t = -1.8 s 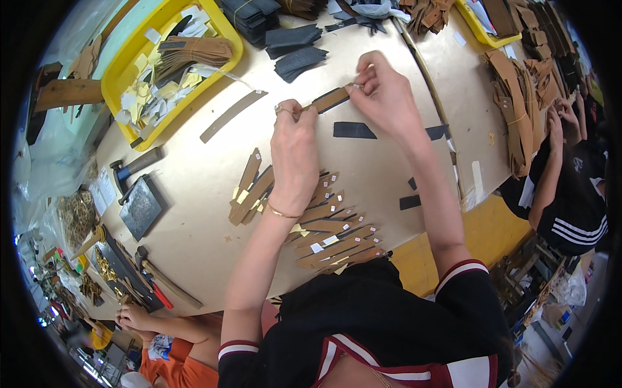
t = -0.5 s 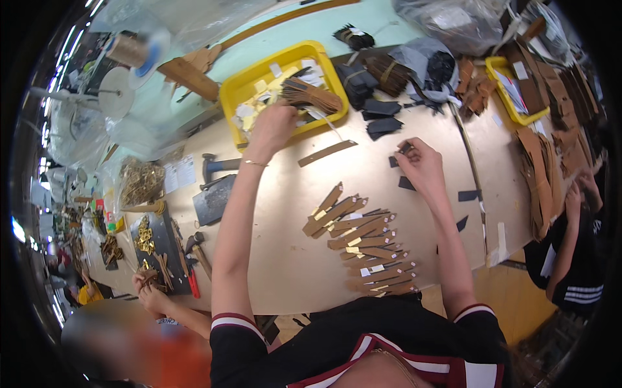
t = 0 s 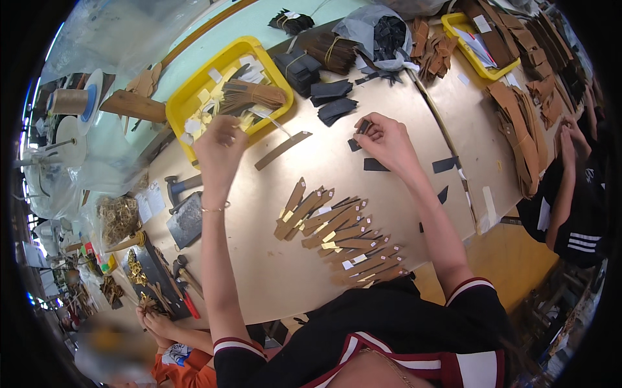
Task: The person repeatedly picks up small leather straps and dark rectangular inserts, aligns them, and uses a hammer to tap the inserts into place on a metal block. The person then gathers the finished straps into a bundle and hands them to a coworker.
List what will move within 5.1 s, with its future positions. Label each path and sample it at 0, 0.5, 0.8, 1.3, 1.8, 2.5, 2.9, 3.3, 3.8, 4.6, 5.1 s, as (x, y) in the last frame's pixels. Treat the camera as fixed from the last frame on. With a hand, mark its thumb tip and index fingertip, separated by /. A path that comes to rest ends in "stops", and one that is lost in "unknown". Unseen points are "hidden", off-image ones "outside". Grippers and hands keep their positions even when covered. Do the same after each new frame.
brown leather strap: (366, 126) (365, 127) (367, 128) (370, 132) (368, 135) (349, 141) (348, 145) (335, 146) (298, 234) (298, 234) hidden
brown leather strap: (282, 149) (282, 149) (282, 149) (282, 149) (282, 149) (282, 149) (282, 149) (282, 149) (282, 149) (291, 158) (321, 168)
dark rectangular insert: (375, 165) (375, 165) (375, 165) (375, 165) (375, 165) (375, 165) (375, 165) (375, 165) (380, 163) (344, 149) (344, 149)
small yellow paper slip: hidden (324, 147) (328, 148) (349, 142) (353, 142) (345, 139) (337, 142) (329, 146) (292, 232) (292, 232) hidden
left hand: (238, 131)/(237, 126) (320, 148)/(314, 134) (322, 144)/(320, 139) (344, 144)/(339, 139) (347, 141)/(340, 138) (342, 142)/(341, 132) (233, 200)/(231, 188) (220, 221)/(218, 210) (261, 178)/(258, 167) (283, 162)/(277, 158) (309, 179)/(308, 170)
right hand: (358, 136)/(360, 130) (357, 136)/(358, 129) (359, 137)/(360, 130) (359, 138)/(362, 134) (362, 132)/(366, 129) (365, 148)/(358, 135) (366, 145)/(361, 136) (353, 145)/(358, 134) (389, 167)/(391, 155) (379, 139)/(383, 122) (331, 177)/(327, 161)

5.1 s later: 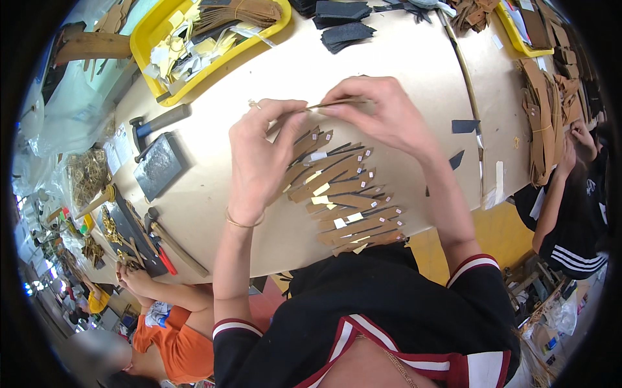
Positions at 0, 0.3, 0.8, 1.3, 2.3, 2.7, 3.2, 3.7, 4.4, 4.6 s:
brown leather strap: (321, 105) (355, 100) (348, 93) (347, 92) (350, 89) (351, 88) (348, 88) (338, 93) (356, 78) (363, 75)
left hand: (302, 117)/(302, 105) (338, 112)/(340, 99) (331, 97)/(329, 93) (332, 96)/(329, 93) (333, 93)/(327, 92) (332, 94)/(327, 92) (331, 92)/(326, 95) (319, 82)/(313, 80) (329, 101)/(332, 93) (246, 57)/(245, 49)
right hand: (331, 117)/(327, 96) (369, 101)/(366, 96) (365, 92)/(366, 85) (359, 86)/(365, 81) (369, 82)/(370, 67) (375, 79)/(383, 57) (370, 108)/(358, 86) (348, 109)/(345, 84) (355, 83)/(355, 70) (358, 85)/(355, 67)

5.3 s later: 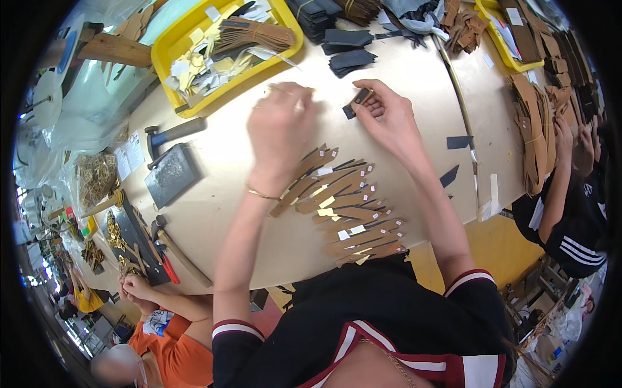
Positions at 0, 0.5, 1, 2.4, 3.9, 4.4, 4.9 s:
brown leather strap: hidden hidden hidden (301, 168) (201, 177) (194, 163) (196, 160)
brown leather strap: (363, 97) (365, 96) (364, 98) (346, 120) (342, 129) stops
small yellow paper slip: hidden hidden hidden (286, 171) (192, 178) (182, 167) (183, 166)
small yellow paper slip: hidden (347, 111) (350, 113) (344, 114) (337, 121) stops
metal punch: hidden hidden hidden (162, 157) (162, 157) (162, 157) (148, 160)
left hand: (307, 102)/(307, 94) (340, 126)/(340, 117) (342, 129)/(343, 118) (283, 188)/(276, 179) (193, 191)/(187, 183) (185, 178)/(181, 175) (190, 183)/(183, 176)
right hand: (357, 107)/(357, 88) (360, 103)/(359, 87) (362, 105)/(360, 87) (373, 121)/(378, 90) (198, 174)/(201, 163) (175, 148)/(175, 137) (153, 152)/(150, 141)

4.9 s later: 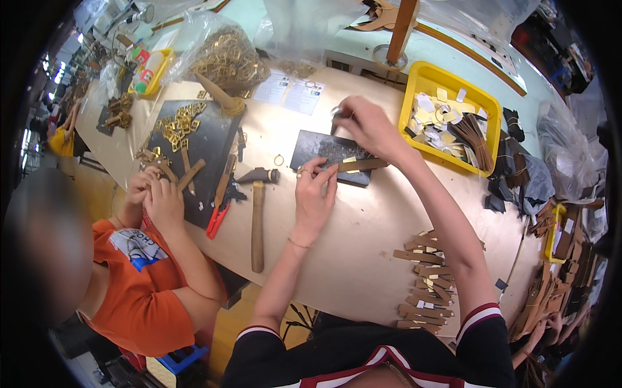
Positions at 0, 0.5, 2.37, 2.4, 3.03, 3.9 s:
blue-handled hammer: (357, 124) (357, 124) (374, 123) (375, 119) (375, 137) (348, 120)
metal punch: (335, 123) (355, 147) (342, 154) (343, 155) (343, 155) (363, 127)
left hand: (335, 176)/(336, 165) (337, 175)/(339, 164) (348, 164)/(340, 156) (348, 164)/(341, 157) (348, 167)/(341, 158) (336, 169)/(329, 156)
right hand: (339, 122)/(342, 111) (349, 146)/(358, 136) (370, 137)/(381, 138) (373, 135)/(382, 139) (383, 158)/(391, 142) (382, 107)/(372, 111)

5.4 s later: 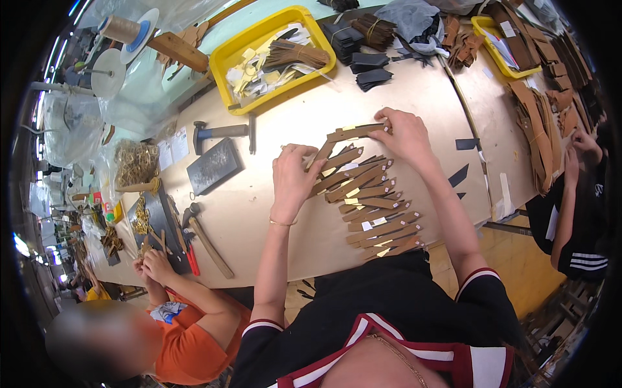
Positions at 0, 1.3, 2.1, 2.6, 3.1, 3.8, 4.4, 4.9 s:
metal punch: (252, 134) (244, 101) stops
bundle of brown leather straps: (369, 202) (336, 174) (320, 178) (330, 181) (324, 172) (321, 166) (330, 154) (353, 177)
left hand: (320, 160)/(313, 153) (297, 102)/(290, 92) (270, 156)/(265, 145) (291, 166)/(286, 154) (267, 162)/(264, 152) (374, 199)/(367, 170) (368, 205)/(362, 178) (346, 231)/(346, 214)
right hand: (374, 132)/(381, 120) (352, 166)/(352, 151) (333, 180)/(326, 154) (344, 180)/(344, 166) (343, 168)/(345, 158) (332, 161)/(337, 151) (351, 157)/(347, 139) (367, 184)/(368, 159)

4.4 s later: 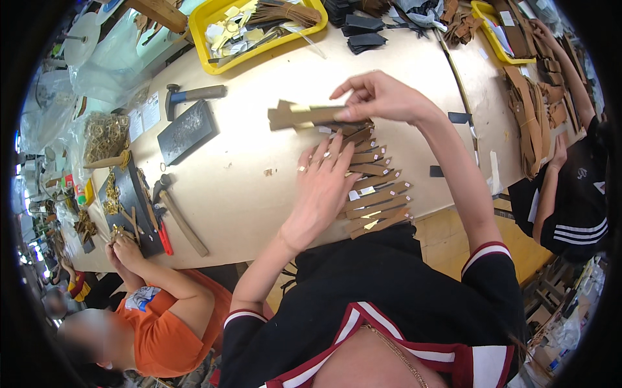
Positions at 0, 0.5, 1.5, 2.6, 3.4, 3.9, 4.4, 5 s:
bundle of brown leather straps: (316, 116) (338, 144) (361, 167) (354, 166) (339, 168) (339, 167) (273, 165) (327, 173)
left hand: (355, 174)/(350, 143) (334, 201)/(334, 181) (369, 199)/(358, 131) (366, 186)/(348, 135) (347, 177)/(336, 155) (342, 173)/(335, 152) (294, 148)/(288, 154) (334, 185)/(316, 176)
right hand: (340, 120)/(335, 102) (353, 152)/(355, 125) (362, 178)/(366, 152) (365, 148)/(369, 128) (344, 135)/(343, 128) (375, 155)/(371, 149) (372, 171)/(369, 157) (380, 156)/(383, 148)

